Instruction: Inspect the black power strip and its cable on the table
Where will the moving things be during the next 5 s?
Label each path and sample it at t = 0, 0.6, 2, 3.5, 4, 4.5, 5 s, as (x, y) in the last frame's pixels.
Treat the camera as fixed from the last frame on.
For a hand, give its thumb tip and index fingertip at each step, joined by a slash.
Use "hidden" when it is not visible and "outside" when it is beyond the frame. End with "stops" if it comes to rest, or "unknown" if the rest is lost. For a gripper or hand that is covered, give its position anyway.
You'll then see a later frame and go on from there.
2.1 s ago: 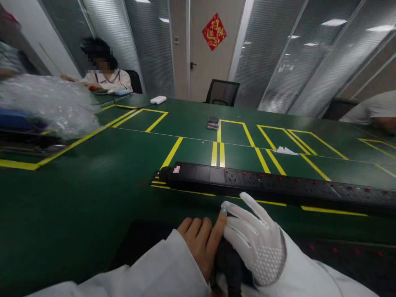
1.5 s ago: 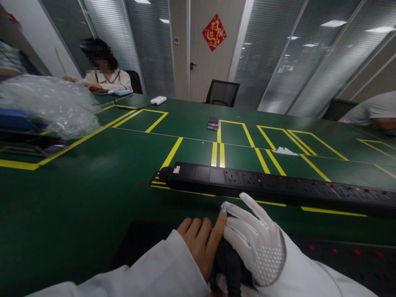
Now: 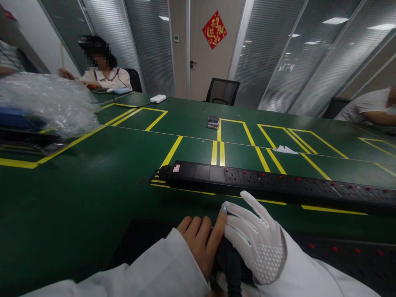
left hand: (211, 236)/(225, 211) (208, 233)/(224, 210) (208, 232)/(223, 213) (208, 235)/(215, 220) stops
right hand: (247, 221)/(252, 198) (248, 220)/(242, 195) (242, 221)/(238, 198) (222, 256)/(216, 217) (223, 240)/(220, 217) (223, 249)/(217, 217) (233, 227)/(215, 217)

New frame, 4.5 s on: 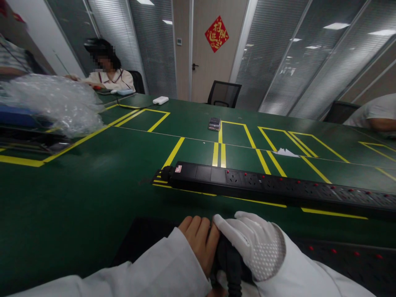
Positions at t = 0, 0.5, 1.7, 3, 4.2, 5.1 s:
black plug with cable: (231, 260) (231, 259) (231, 259) hidden hidden (258, 259)
left hand: (211, 232)/(216, 221) (210, 229)/(216, 221) (210, 233)/(216, 220) (234, 268)/(217, 214) (235, 269)/(217, 216) (251, 268)/(230, 234)
right hand: (223, 247)/(217, 216) (234, 226)/(216, 215) (222, 245)/(217, 215) unknown

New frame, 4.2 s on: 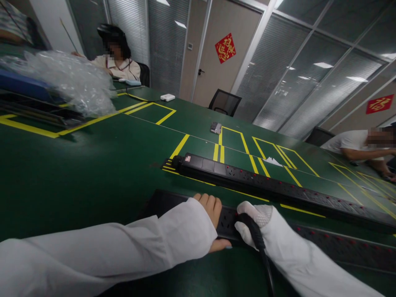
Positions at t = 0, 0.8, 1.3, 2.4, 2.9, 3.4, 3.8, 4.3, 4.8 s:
black plug with cable: hidden (247, 231) (234, 229) (224, 235) (224, 230) stops
left hand: (227, 241)/(215, 203) (240, 241)/(224, 217) (225, 231)/(222, 215) (212, 215)/(212, 208) (210, 216)/(213, 205) (209, 208)/(215, 204) stops

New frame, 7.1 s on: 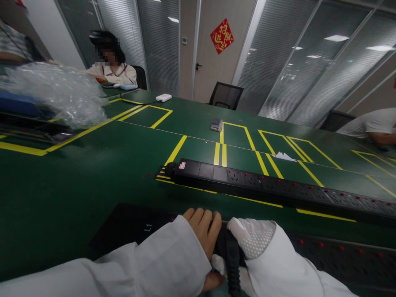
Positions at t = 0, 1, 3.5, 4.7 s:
left hand: (216, 226)/(217, 215) (215, 235)/(216, 215) (208, 220)/(220, 207) (209, 218)/(216, 215)
right hand: (217, 252)/(230, 237) (228, 243)/(232, 233) (221, 232)/(231, 229) (229, 225)/(228, 231)

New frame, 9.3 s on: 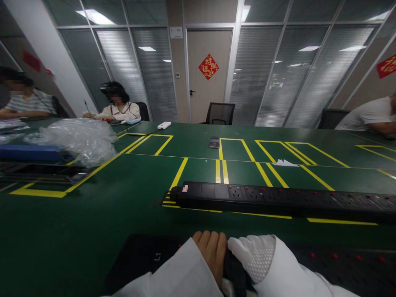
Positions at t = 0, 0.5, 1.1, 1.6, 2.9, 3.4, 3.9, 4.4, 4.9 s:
black plug with cable: (233, 268) (233, 269) (233, 269) (233, 271) hidden (270, 276) (261, 278) (259, 273) (260, 266)
left hand: (215, 244)/(223, 237) (217, 245)/(224, 237) (215, 243)/(223, 237) (216, 243)/(223, 237) (238, 289)/(222, 236) (236, 285)/(223, 234) (238, 287)/(223, 234) (238, 287)/(223, 234) outside/(241, 237)

